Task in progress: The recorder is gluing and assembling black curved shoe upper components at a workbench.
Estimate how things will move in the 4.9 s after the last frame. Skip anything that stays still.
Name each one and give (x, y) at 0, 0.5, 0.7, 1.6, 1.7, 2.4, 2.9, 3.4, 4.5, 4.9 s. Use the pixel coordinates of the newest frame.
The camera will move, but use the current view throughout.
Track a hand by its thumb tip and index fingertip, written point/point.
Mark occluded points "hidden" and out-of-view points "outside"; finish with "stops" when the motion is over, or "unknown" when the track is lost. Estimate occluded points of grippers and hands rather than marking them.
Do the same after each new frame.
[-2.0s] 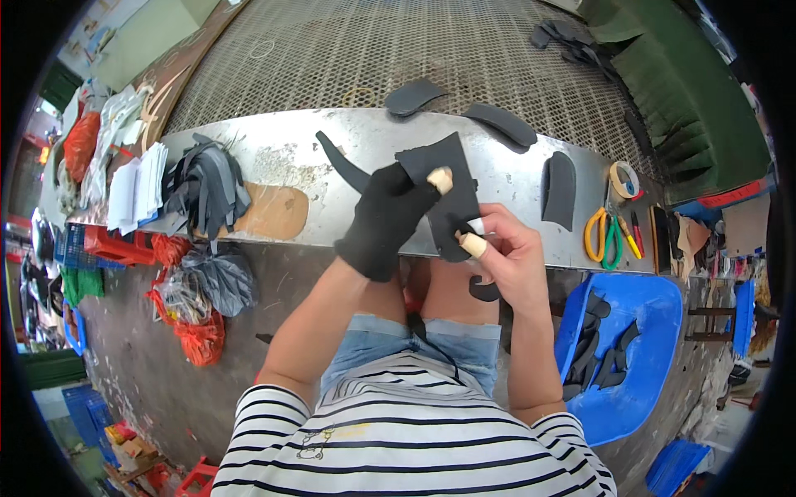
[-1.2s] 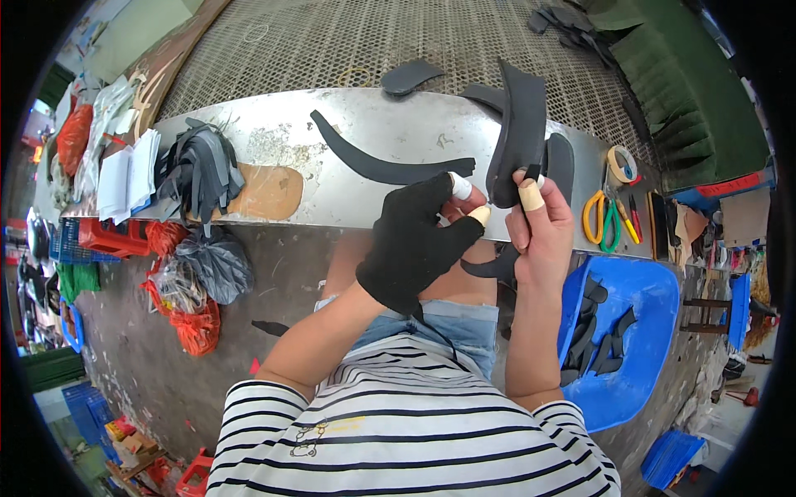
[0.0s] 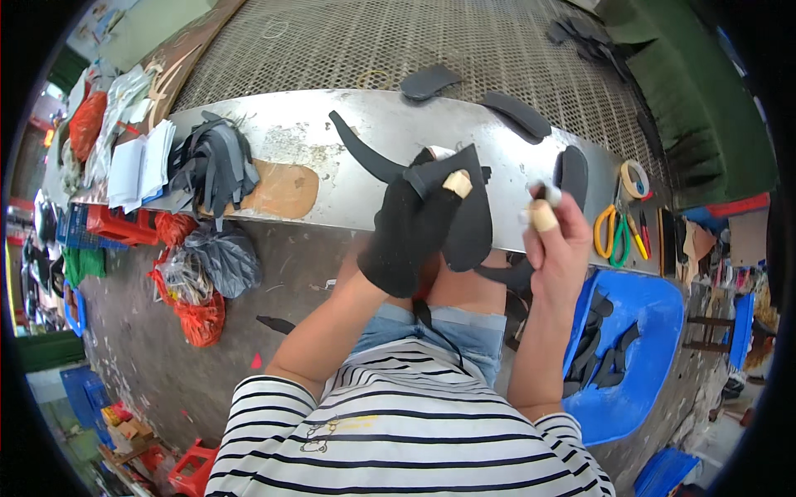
black heel insole piece: (463, 211) (462, 211) (460, 221) (432, 196) (442, 198) (459, 222) (471, 254) (509, 295) (475, 203) (480, 237)
black curved edging strip: (495, 272) (503, 208) (493, 181) (471, 204) (476, 210) (488, 244) (494, 252) (530, 290) (497, 202) (507, 215)
left hand: (465, 188)/(473, 168) (476, 208)/(490, 201) (478, 215)/(488, 199) (393, 144)/(407, 127) (401, 147)/(413, 127) (433, 172)/(445, 154) (463, 222)/(463, 200) (484, 293)/(489, 287) (482, 220)/(489, 205) (484, 224)/(490, 213)
right hand: (534, 211)/(531, 200) (506, 179)/(501, 175) (500, 183)/(494, 179) (486, 245)/(492, 237) (493, 246)/(498, 222) (513, 234)/(522, 172) (577, 127)/(542, 104) (671, 216)/(586, 115) (503, 226)/(512, 211) (508, 216)/(505, 211)

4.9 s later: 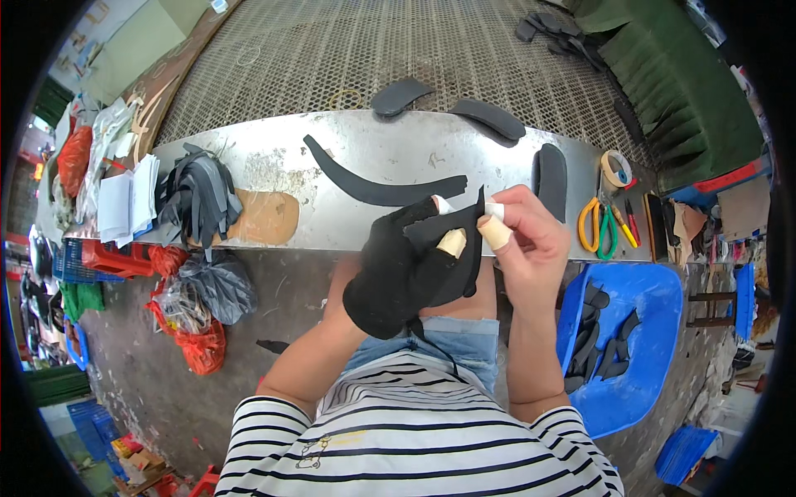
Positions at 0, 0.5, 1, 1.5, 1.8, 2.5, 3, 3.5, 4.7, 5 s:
black heel insole piece: (455, 248) (441, 264) (457, 196) (436, 226) (448, 227) (417, 202) (427, 199) (454, 248) (474, 245) (449, 277)
black curved edging strip: (480, 224) (469, 270) (487, 128) (502, 168) (522, 182) (481, 227) (517, 196) (516, 221) (506, 202) (499, 201)
left hand: (457, 236)/(463, 224) (455, 247)/(453, 224) (453, 201)/(457, 209) (430, 206)/(439, 210) (431, 208)/(458, 247) (392, 164)/(409, 159) (430, 342)/(424, 328) (437, 296)/(441, 225) (469, 293)/(449, 229) (455, 256)/(459, 268)
right hand: (481, 225)/(478, 221) (479, 214)/(474, 224) (443, 316)/(454, 280) (487, 204)/(479, 175) (509, 201)/(511, 161) (462, 248)/(477, 187) (500, 215)/(500, 170) (513, 234)/(507, 197) (518, 213)/(521, 204) (512, 205)/(508, 192)

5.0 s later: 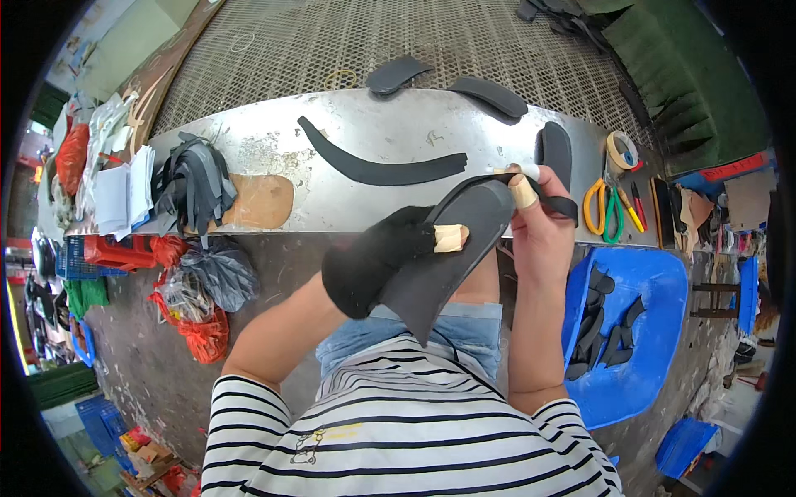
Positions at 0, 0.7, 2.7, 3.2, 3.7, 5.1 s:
black heel insole piece: (448, 258) (435, 224) (429, 180) (423, 199) (432, 204) (447, 171)
black curved edging strip: (500, 178) (468, 157) (433, 106) (446, 140) (446, 165) (449, 96)
left hand: (454, 236)/(458, 249) (437, 194)/(445, 200) (403, 140)/(454, 149) (414, 150)/(449, 181) (431, 172)/(457, 203) (440, 152)/(442, 148)
right hand: (514, 182)/(510, 169) (493, 220)/(500, 207) (479, 214)/(472, 237) (479, 240)/(486, 212) (453, 148)/(457, 126) (456, 196)/(469, 198)

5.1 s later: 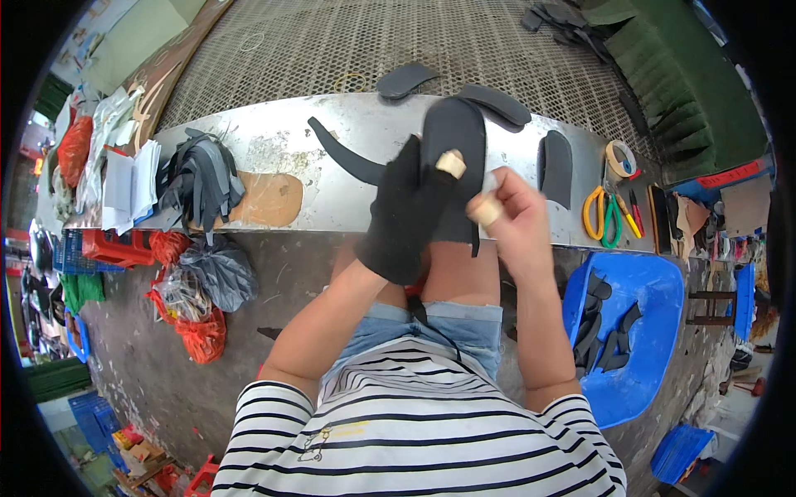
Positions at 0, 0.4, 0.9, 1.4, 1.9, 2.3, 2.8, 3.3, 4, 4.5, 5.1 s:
black heel insole piece: (455, 174) (464, 215) (460, 199) (460, 218) (465, 224) (452, 244) (441, 220) (466, 195) (621, 275) hidden hidden
black curved edging strip: (458, 103) (491, 158) (477, 134) (475, 164) (472, 158) (462, 178) (460, 148) (480, 123) (631, 238) hidden hidden
black curved edging strip: (366, 170) (366, 170) (366, 170) (366, 170) (366, 170) (366, 170) (366, 170) (366, 170) (366, 170) (366, 170) (340, 173)
left hand: (450, 156)/(450, 152) (469, 202)/(460, 188) (433, 168)/(443, 180) (454, 159)/(449, 172) (417, 155)/(454, 157) (452, 192)/(455, 191) (433, 156)/(449, 164) (430, 181)/(440, 189) (452, 227)/(458, 219) (399, 233)/(410, 221) (337, 186)/(351, 186)
right hand: (464, 197)/(476, 200) (494, 165)/(496, 164) (468, 219)/(485, 232) (469, 243)/(491, 247) (475, 239)/(478, 246) (488, 187)/(478, 196) (459, 223)/(467, 231) (480, 238)/(479, 223) (635, 259)/(648, 242) (427, 196)/(427, 185) (387, 178)/(381, 167)

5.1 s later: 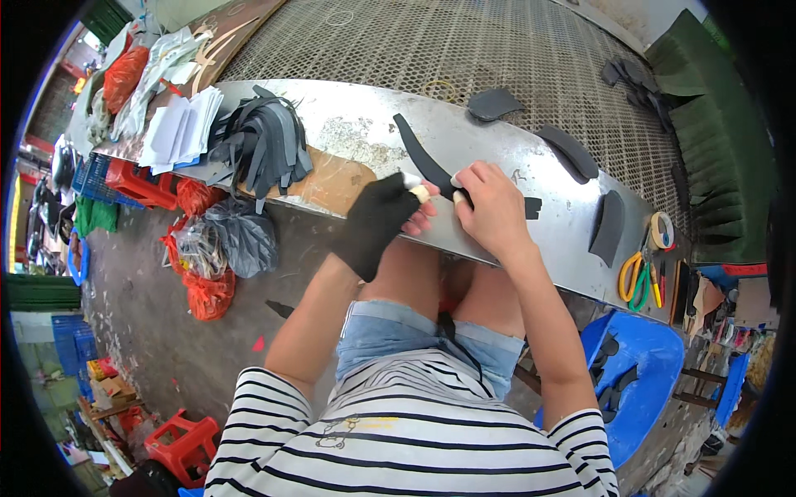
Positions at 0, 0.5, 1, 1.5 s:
black curved edging strip: (448, 186) (448, 179) (478, 210) (629, 256)
left hand: (423, 193)/(433, 196) (394, 186)/(409, 191) (481, 183)/(497, 188) (534, 248)/(541, 243)
right hand: (465, 197)/(463, 185) (461, 179)/(463, 166) (537, 210)/(535, 194) (623, 263)/(618, 259)

